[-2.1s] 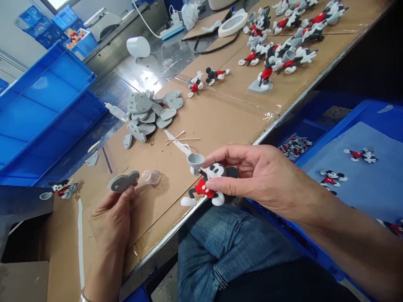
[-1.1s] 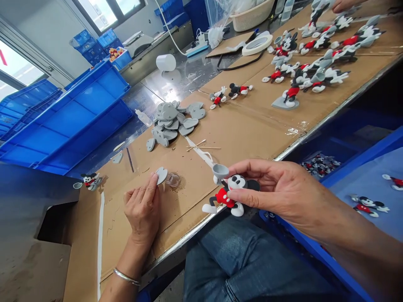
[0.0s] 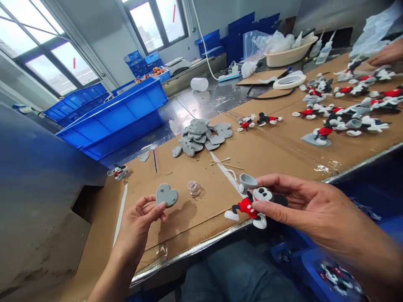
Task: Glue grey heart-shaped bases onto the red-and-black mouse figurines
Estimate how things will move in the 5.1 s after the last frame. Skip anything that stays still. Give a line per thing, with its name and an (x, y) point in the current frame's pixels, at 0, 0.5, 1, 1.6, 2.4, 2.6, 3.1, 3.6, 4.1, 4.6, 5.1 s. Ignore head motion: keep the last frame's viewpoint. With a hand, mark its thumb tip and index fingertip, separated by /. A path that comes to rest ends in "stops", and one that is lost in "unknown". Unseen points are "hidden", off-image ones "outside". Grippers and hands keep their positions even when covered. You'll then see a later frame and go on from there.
red-and-black mouse figurine with grey cup: (252, 203) (199, 198) (181, 204) (178, 206) (193, 199) (187, 204) (166, 218) stops
grey heart-shaped base: (166, 196) (179, 215) (173, 220) (177, 216) (178, 211) (175, 218) (174, 222) stops
left hand: (168, 201)/(163, 198) (178, 217)/(175, 223) (161, 234)/(164, 224) (170, 225)/(173, 224) (178, 216)/(163, 204) (174, 226)/(163, 199) (141, 244)/(125, 228) (140, 245)/(131, 230) (139, 245)/(133, 231) (141, 251)/(144, 242) (151, 255)/(154, 248)
right hand: (250, 204)/(248, 185) (192, 197)/(197, 185) (175, 209)/(182, 193) (170, 209)/(181, 194) (186, 203)/(196, 186) (179, 210)/(190, 191) (161, 226)/(169, 209) (160, 228)/(166, 211) (160, 225)/(164, 210) stops

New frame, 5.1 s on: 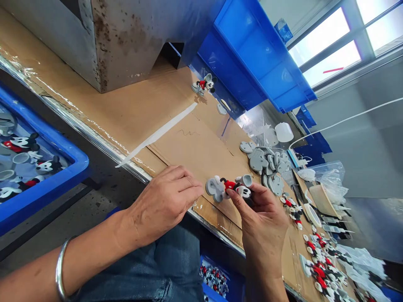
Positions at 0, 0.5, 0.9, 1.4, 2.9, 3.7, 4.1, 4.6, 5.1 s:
red-and-black mouse figurine with grey cup: (233, 186) (231, 187) (232, 187) (233, 189) (233, 189) (228, 190) (226, 187) stops
left hand: (197, 192)/(207, 193) (198, 186)/(211, 181) (216, 177)/(220, 177) (215, 180)/(219, 182) (226, 190)/(214, 188) (223, 194)/(211, 186) (222, 194)/(210, 185) (223, 193)/(214, 182) (224, 196)/(214, 184)
right hand: (231, 188)/(242, 182) (228, 190)/(238, 184) (229, 190)/(238, 185) (230, 191)/(240, 187) (237, 197)/(238, 189) (229, 200)/(233, 193) (227, 194)/(224, 192) (225, 196)/(223, 191) (227, 199)/(224, 193)

